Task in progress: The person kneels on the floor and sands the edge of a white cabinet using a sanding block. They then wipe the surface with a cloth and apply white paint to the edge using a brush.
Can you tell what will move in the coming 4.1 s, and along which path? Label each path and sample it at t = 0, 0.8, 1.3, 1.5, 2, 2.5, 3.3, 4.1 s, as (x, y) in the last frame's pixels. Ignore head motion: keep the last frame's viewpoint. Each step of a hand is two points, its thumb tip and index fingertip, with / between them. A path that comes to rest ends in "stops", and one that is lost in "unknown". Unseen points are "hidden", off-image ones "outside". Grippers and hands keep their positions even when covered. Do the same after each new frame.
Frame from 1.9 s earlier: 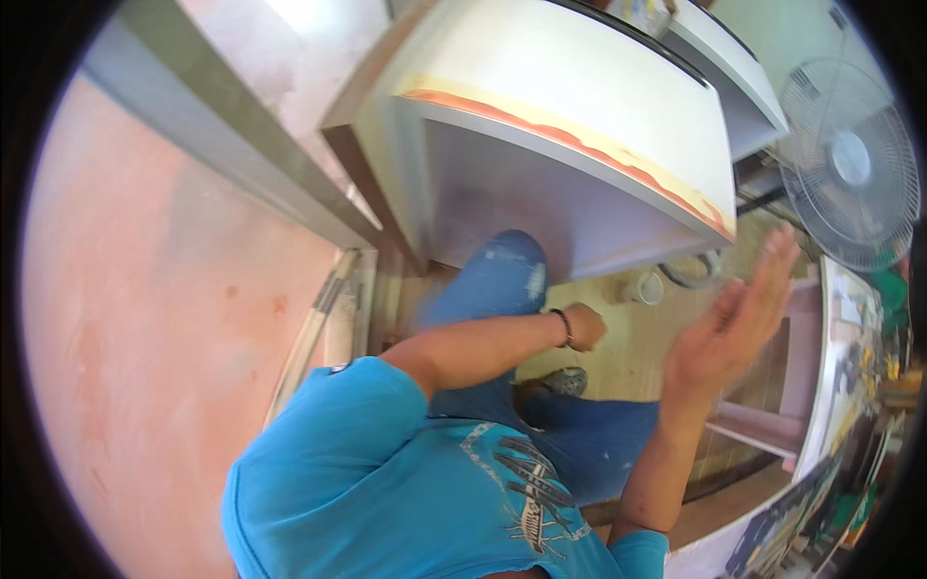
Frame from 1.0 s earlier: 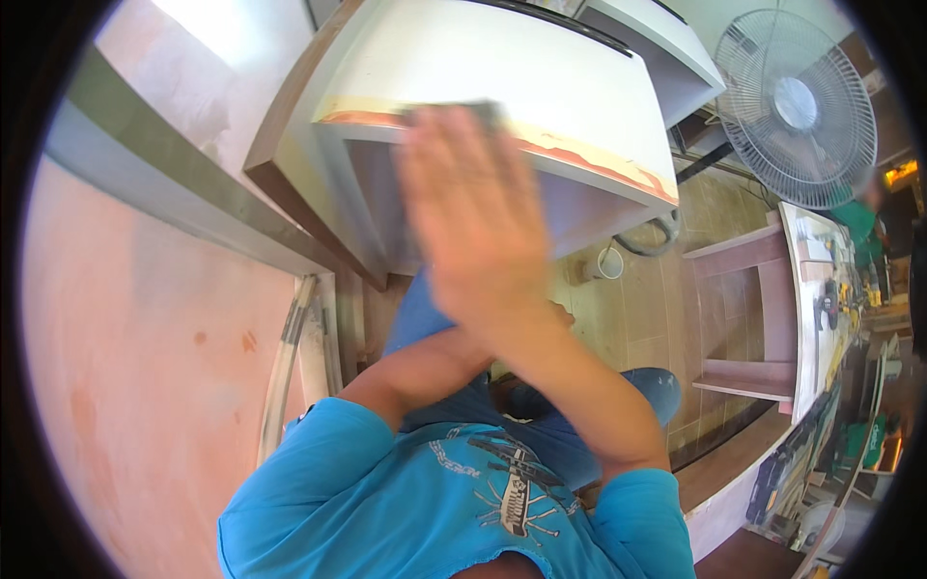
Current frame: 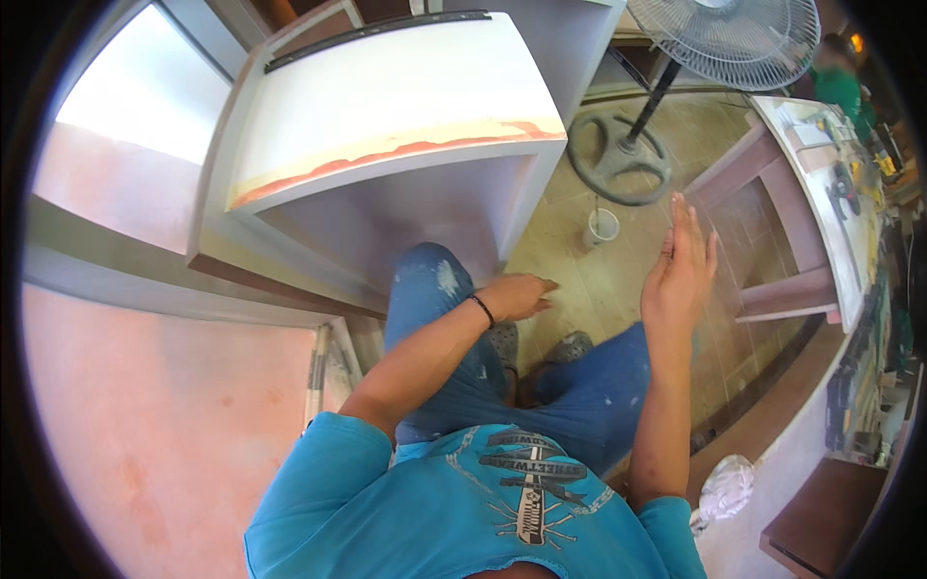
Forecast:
dark folded sandpaper sanding block: (503, 192) (593, 234) (594, 235) (591, 236) (595, 233) (590, 235) (595, 235) (675, 186)
left hand: (549, 305)/(554, 288) (581, 228)/(623, 180) (469, 137)/(473, 102) (457, 124)/(470, 112) (454, 117)/(466, 115) (438, 127)/(463, 122) (356, 136)/(401, 96) (551, 342)/(567, 315)
right hand: (669, 233)/(674, 200) (604, 221)/(598, 215) (609, 222)/(602, 215) (605, 221)/(599, 214) (606, 222)/(602, 213) (605, 222)/(602, 212) (609, 223)/(607, 214) (689, 196)/(689, 165)

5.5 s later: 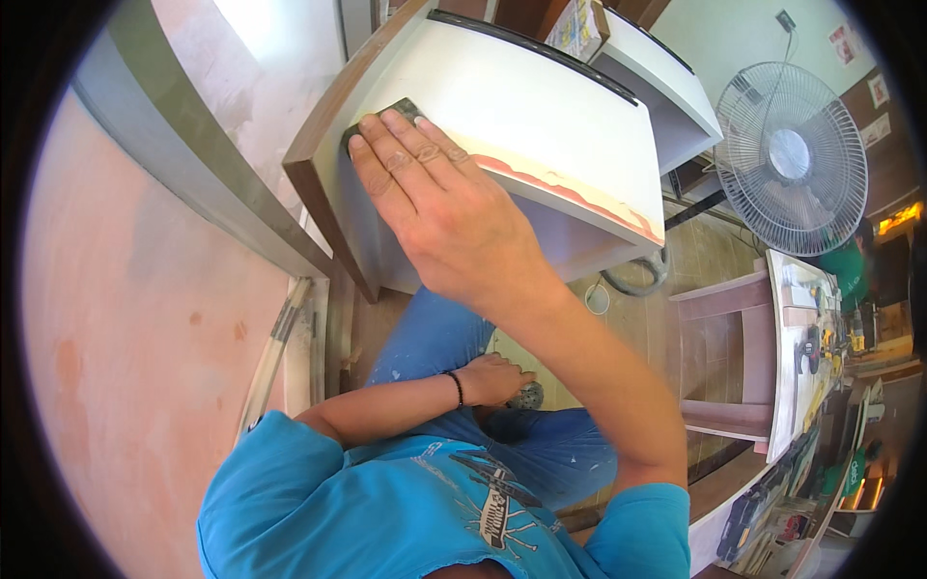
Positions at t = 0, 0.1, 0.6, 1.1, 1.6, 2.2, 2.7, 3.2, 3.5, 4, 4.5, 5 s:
dark folded sandpaper sanding block: (388, 124) (467, 137) (436, 119) (406, 102) (695, 358) (570, 297) (416, 124) (436, 154) (423, 134) (408, 130) (398, 134) (409, 134)
left hand: (515, 394)/(530, 375) (512, 392)/(525, 373) (515, 395)/(526, 375) (515, 380)/(528, 363) (546, 373)/(556, 337) (517, 341)/(546, 283) (392, 188)/(419, 113) (419, 198)/(443, 135) (409, 195)/(440, 131) (411, 190)/(425, 120) (423, 178)/(417, 114) (454, 192)/(446, 122)
right hand: (406, 210)/(377, 143) (470, 223)/(445, 153) (692, 295)/(712, 245) (380, 194)/(370, 120) (689, 381)/(696, 352) (573, 324)/(599, 280) (573, 273)/(589, 254) (575, 280)/(589, 259) (578, 281)/(594, 259) (586, 282)/(600, 259) (591, 283)/(604, 261) (595, 283)/(601, 262)

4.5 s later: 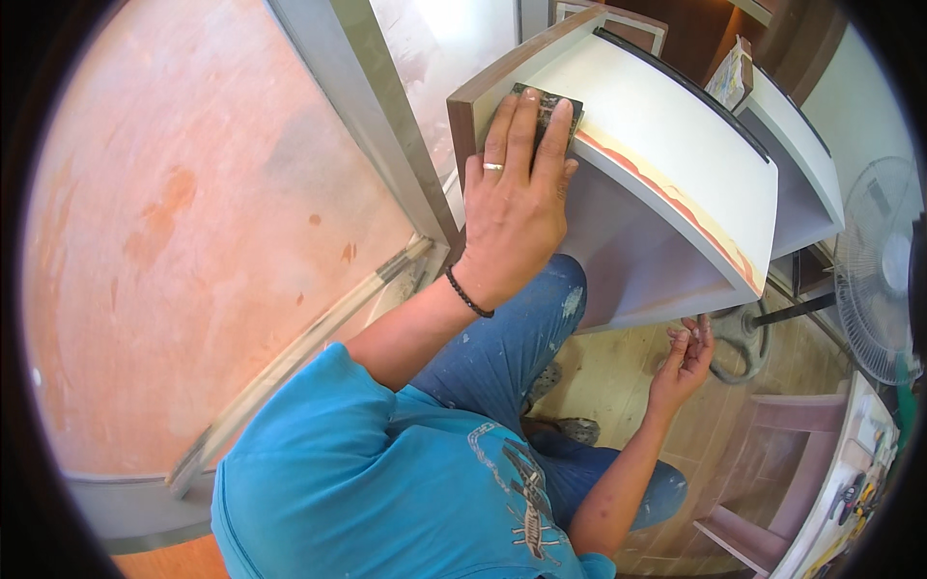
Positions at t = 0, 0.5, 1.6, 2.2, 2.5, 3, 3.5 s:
dark folded sandpaper sanding block: (547, 119) (557, 122) (636, 226) (585, 171) (626, 191) (559, 134) (605, 206)
left hand: (561, 165)/(567, 106) (584, 187)/(590, 120) (611, 275)/(640, 206) (577, 214)/(599, 164) (609, 240)/(642, 191) (562, 178)/(571, 115) (586, 246)/(600, 189)
right hand: (685, 334)/(704, 317) (688, 336)/(701, 318) (679, 326)/(684, 312) (717, 363)/(725, 348) (746, 446)/(755, 433) (732, 447)/(741, 436) (731, 441)/(737, 429)

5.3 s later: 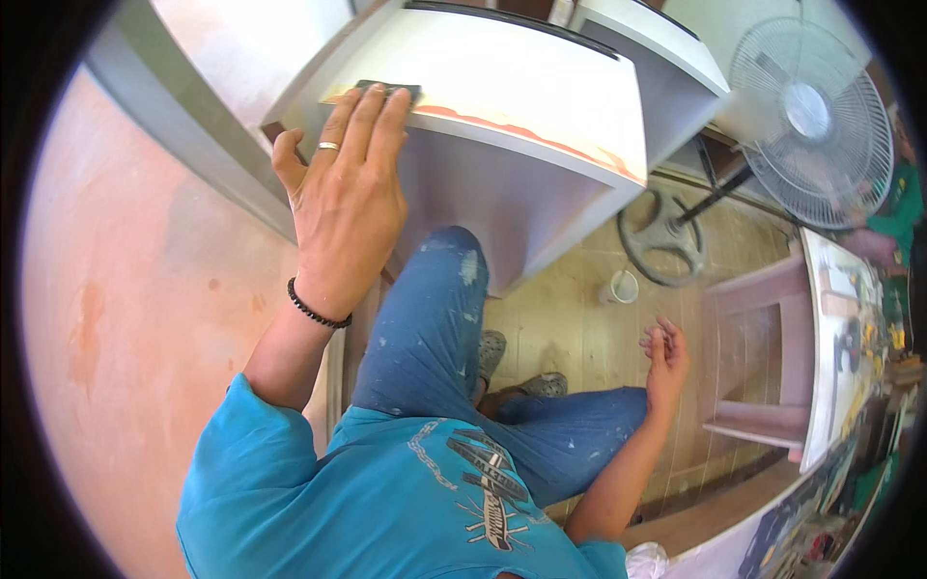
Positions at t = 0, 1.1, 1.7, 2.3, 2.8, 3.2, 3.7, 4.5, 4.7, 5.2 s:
dark folded sandpaper sanding block: (388, 98) (412, 90) (363, 77) (445, 94) (510, 115) (681, 299) (607, 325) (635, 341) (693, 338) (620, 190)
left hand: (368, 158)/(399, 93) (407, 152)/(416, 92) (362, 140)/(382, 73) (648, 333)/(688, 302) (504, 200)/(537, 144) (665, 316)/(684, 302) (605, 306)/(608, 305) (592, 379)/(627, 357) (577, 333)/(593, 311) (556, 358)/(570, 333)
right hand: (655, 331)/(658, 320) (651, 325)/(652, 313) (657, 326)/(657, 314) (654, 323)/(655, 311) (646, 321)/(648, 309) (670, 327)/(668, 319) (633, 316)/(649, 300) (624, 351)/(655, 328) (696, 347)/(715, 316) (622, 209)/(631, 148)

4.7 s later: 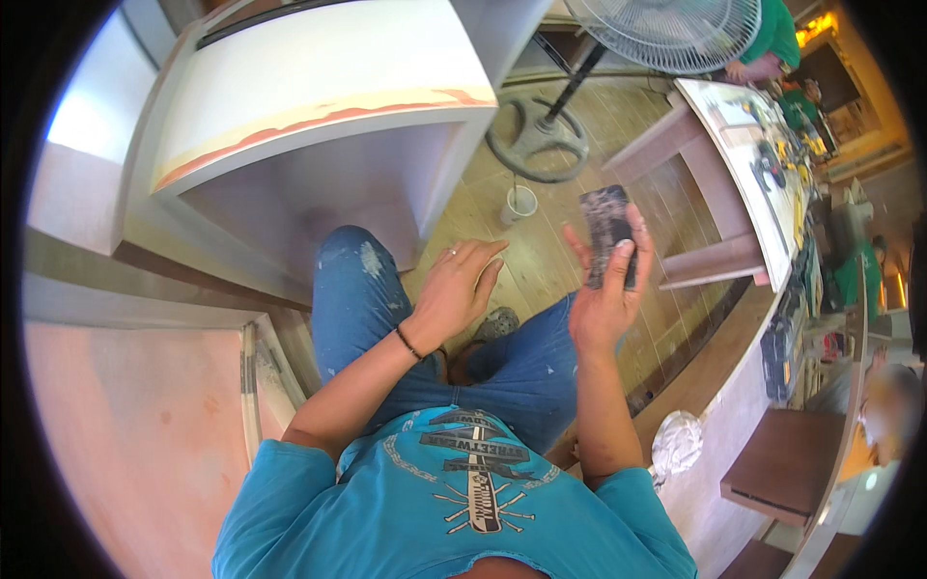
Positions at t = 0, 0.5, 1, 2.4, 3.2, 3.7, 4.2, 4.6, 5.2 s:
dark folded sandpaper sanding block: (610, 236) (466, 132) (277, 136) (320, 115) (196, 152) (185, 147) hidden hidden hidden
left hand: (495, 275)/(500, 247) (489, 302)/(491, 272) (493, 319)/(495, 294) (484, 326)/(479, 314) (493, 331)/(490, 316) (496, 340)/(497, 313) (477, 323)/(474, 308) stops
right hand: (617, 244)/(623, 206) (477, 148)/(459, 84) (260, 226)/(246, 157) (317, 206)/(271, 147) (194, 239)/(171, 184) (180, 250)/(176, 162) (542, 181)/(545, 111) (396, 181)/(370, 121) (469, 197)/(466, 133)

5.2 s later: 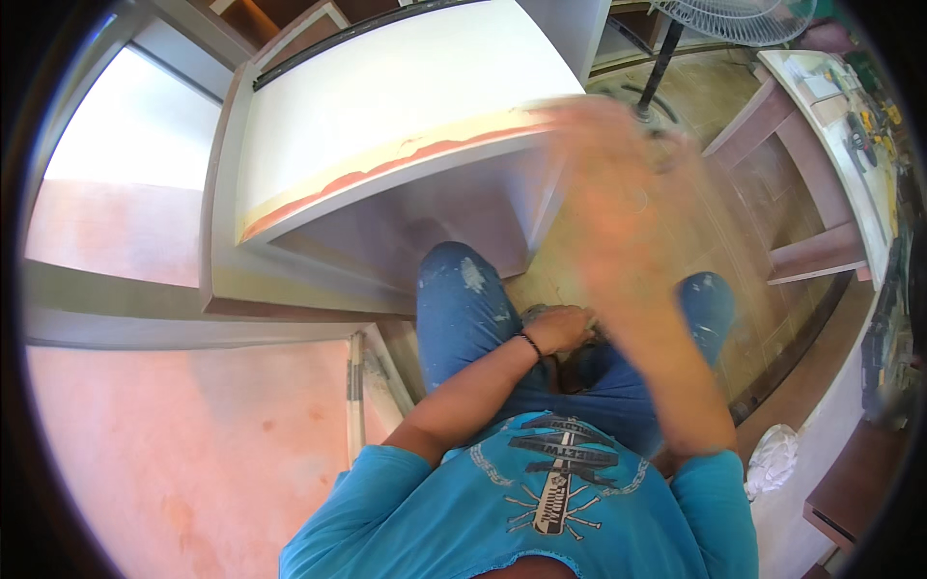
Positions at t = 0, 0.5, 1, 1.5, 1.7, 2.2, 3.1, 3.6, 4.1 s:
dark folded sandpaper sanding block: hidden (639, 205) (583, 215) (577, 226) (577, 227) (578, 224) hidden hidden (567, 216)
left hand: (582, 333)/(581, 317) (596, 312)/(597, 290) (310, 291)/(250, 250) (311, 273)/(247, 237) (352, 264)/(279, 211) (321, 267)/(250, 229) (243, 254)/(215, 241) (266, 250)/(227, 221) (501, 261)/(487, 201)
right hand: (577, 217)/(565, 148) (646, 217)/(640, 187) (576, 207)/(564, 187) (567, 218)/(561, 202) (568, 220)/(560, 205) (571, 218)/(564, 204) (558, 222)/(549, 199) (559, 221)/(550, 200) (565, 219)/(556, 198)

